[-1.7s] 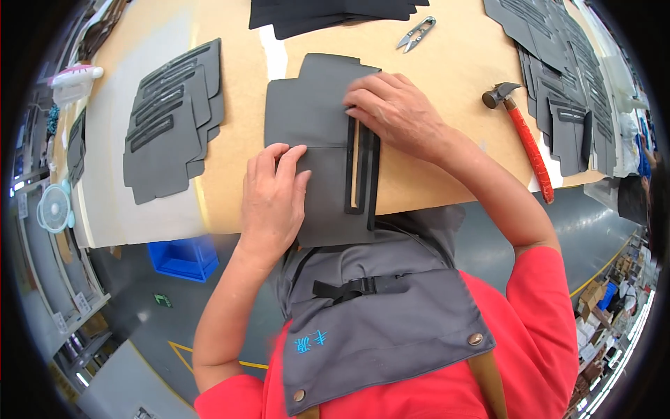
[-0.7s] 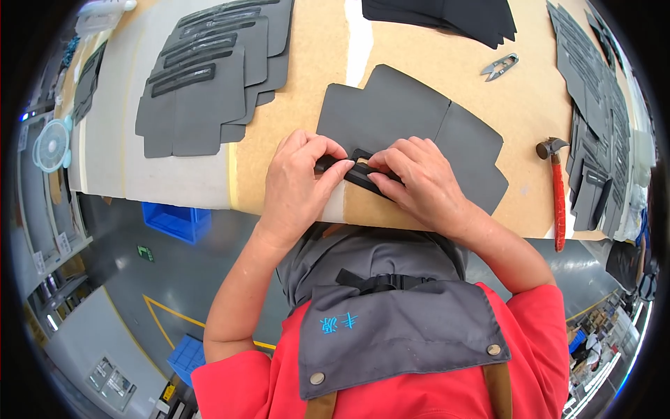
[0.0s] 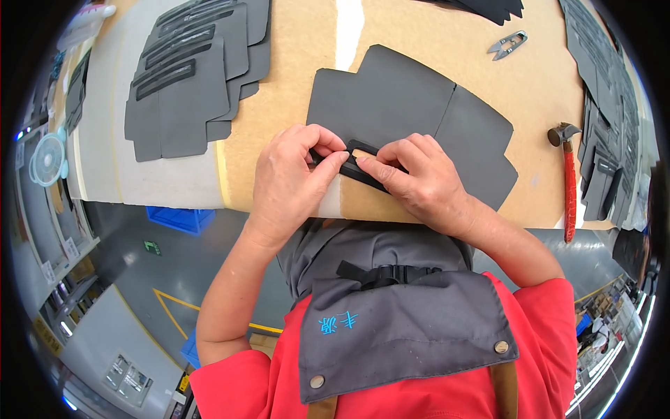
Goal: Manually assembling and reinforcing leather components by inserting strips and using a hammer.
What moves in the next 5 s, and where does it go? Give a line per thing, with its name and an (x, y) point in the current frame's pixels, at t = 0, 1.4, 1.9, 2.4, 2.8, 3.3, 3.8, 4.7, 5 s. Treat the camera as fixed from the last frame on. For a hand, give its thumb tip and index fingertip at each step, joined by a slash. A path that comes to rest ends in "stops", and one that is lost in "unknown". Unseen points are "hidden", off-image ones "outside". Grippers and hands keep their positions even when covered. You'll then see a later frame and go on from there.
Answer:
left hand: (338, 156)/(333, 150) (339, 155)/(328, 148) (331, 168)/(343, 144) (336, 179)/(352, 151) (337, 184)/(359, 153) (344, 187)/(368, 157) (357, 194)/(385, 168) (371, 208)/(394, 185) (373, 210)/(393, 187)
right hand: (387, 177)/(368, 161) (382, 180)/(361, 158) (380, 169)/(363, 147) (396, 172)/(380, 155) (411, 178)/(394, 161) (415, 182)/(411, 172) (420, 188)/(409, 174) (428, 206)/(410, 185) (430, 206)/(418, 186)

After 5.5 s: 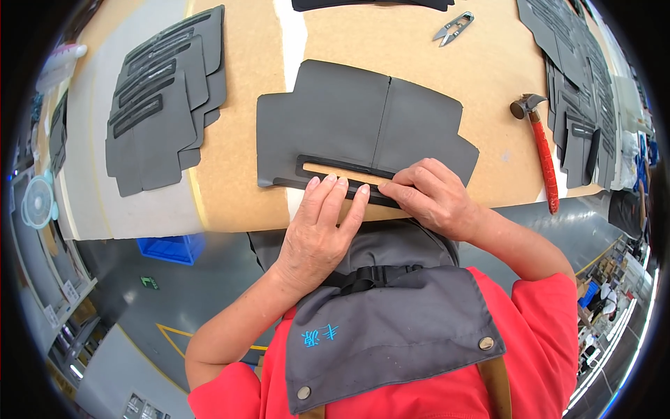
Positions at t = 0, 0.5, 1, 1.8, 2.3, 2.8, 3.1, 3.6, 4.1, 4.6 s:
grey leather panel with slot: (366, 132) (366, 133) (365, 132) (370, 132) (371, 134) (372, 134) (372, 118) (379, 117) (380, 117) (369, 113)
red-handled hammer: (542, 145) (542, 145) (542, 145) (542, 145) (542, 145) (542, 145) (542, 145) (533, 136) (491, 188) (480, 177)
left hand: (341, 216)/(364, 188) (338, 215)/(370, 187) (353, 219)/(380, 189) (373, 222)/(396, 194) (378, 225)/(404, 197) (379, 221)/(410, 195) (383, 211)/(421, 177) (348, 202)/(352, 172) (355, 197)/(355, 168) (357, 196)/(357, 169)
right hand: (403, 199)/(388, 185) (408, 200)/(394, 186) (416, 202)/(400, 190) (433, 199)/(418, 192) (434, 205)/(421, 195) (459, 192)/(449, 180) (502, 118)/(504, 101) (522, 139)/(535, 131) (474, 180)/(474, 157) (452, 179)/(439, 148)

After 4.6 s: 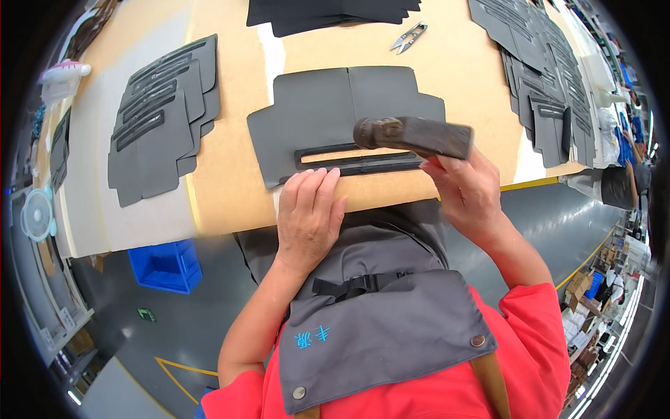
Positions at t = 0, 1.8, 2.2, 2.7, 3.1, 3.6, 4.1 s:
grey leather panel with taped slot: (150, 154) (150, 154) (153, 157) (265, 143) (351, 164) stops
red-handled hammer: (445, 157) (497, 116) stops
left hand: (339, 199)/(337, 171) (169, 41)/(163, 38) (124, 205)/(122, 198) (198, 169)/(184, 150) (314, 164)/(307, 136) (315, 161)/(302, 123) (317, 167)/(300, 124)
right hand: (422, 167)/(403, 135) (246, 38)/(245, 31) (194, 110)/(196, 93) (363, 94)/(355, 71) (354, 115)/(362, 108) (324, 116)/(322, 109) (333, 131)/(313, 113)

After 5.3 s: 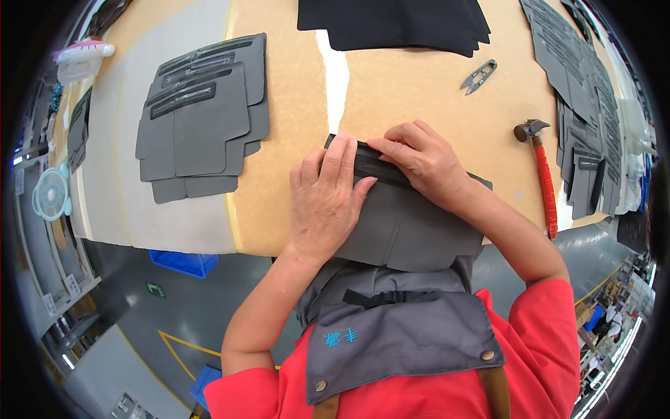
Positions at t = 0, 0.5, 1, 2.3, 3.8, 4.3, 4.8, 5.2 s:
grey leather panel with taped slot: (398, 209) (409, 213) (410, 217) (404, 221) (397, 219) (421, 197) (424, 158) (432, 163)
metal thread snips: (479, 76) (479, 76) (479, 76) (479, 76) (479, 76) (479, 76) (471, 45) (425, 123)
left hand: (367, 179)/(355, 140) (378, 180)/(375, 146) (390, 192)/(379, 153) (418, 205)/(409, 166) (447, 228)/(449, 188) (372, 158)/(367, 141) (364, 149)/(363, 142) (380, 157)/(380, 153)
right hand: (396, 161)/(372, 143) (412, 169)/(391, 150) (413, 174)/(397, 156) (441, 187)/(425, 171) (473, 208)/(463, 196) (493, 94)/(488, 77) (467, 63)/(467, 58) (414, 136)/(405, 139)

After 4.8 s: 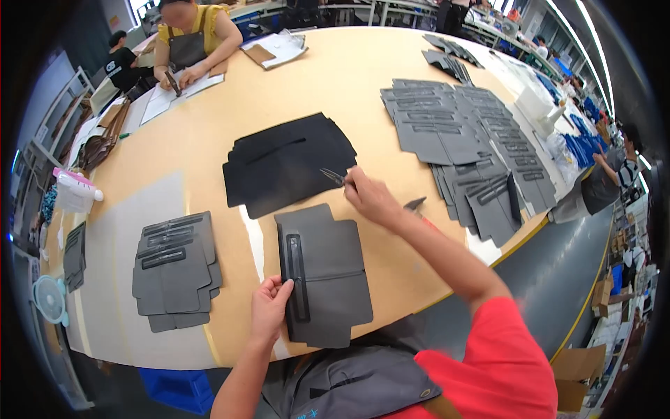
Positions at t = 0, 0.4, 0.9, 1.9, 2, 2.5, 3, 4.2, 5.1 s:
metal thread snips: (337, 177) (317, 252) (324, 245) (319, 287) (318, 284) (320, 259) (329, 256) (312, 300) (310, 299)
left hand: (290, 282)/(290, 278) (301, 285)/(302, 282) (295, 287)/(300, 290) (292, 287)/(297, 289) (292, 286)/(297, 289) (290, 287)/(297, 293) (263, 292)/(280, 291) (292, 302)/(296, 299) (296, 306)/(299, 301)
right hand: (343, 190)/(344, 185) (316, 263)/(314, 266) (323, 258)/(321, 265) (334, 293)/(315, 276) (337, 293)/(317, 276) (324, 269)/(323, 260) (310, 259)/(334, 264) (323, 299)/(322, 312) (322, 300)/(313, 304)

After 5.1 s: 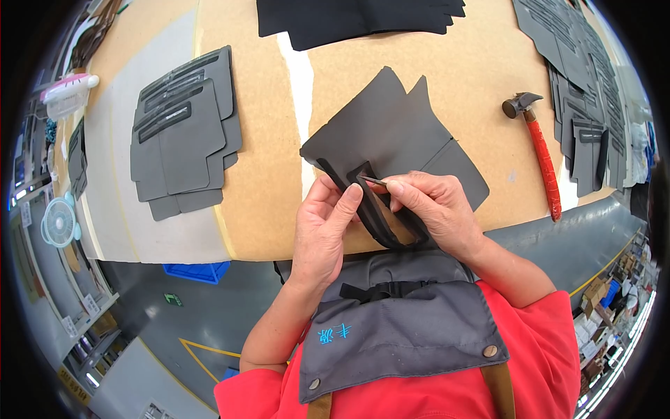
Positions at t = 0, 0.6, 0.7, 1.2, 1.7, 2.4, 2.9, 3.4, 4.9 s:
grey leather panel with taped slot: (396, 153) (365, 153) (362, 148) (369, 149) (377, 148) (379, 154) (382, 156) (382, 157) (372, 201)
metal thread snips: (381, 183) (383, 161) (381, 159) (403, 183) (388, 212) (383, 214) (386, 214) (386, 214) (402, 170)
left hand: (353, 187)/(356, 177) (317, 190)/(330, 196) (315, 194)/(333, 201) (324, 197)/(341, 198) (339, 203)/(348, 204) (344, 209)/(354, 206) (351, 212)/(357, 212) (353, 217)/(357, 212) (328, 128)/(304, 93)
right hand: (393, 184)/(376, 186) (369, 178)/(377, 163) (363, 177)/(377, 163) (411, 175)/(384, 174) (408, 210)/(392, 218) (402, 210)/(392, 225) (402, 211)/(396, 223) (403, 213)/(398, 225) (393, 184)/(394, 167)

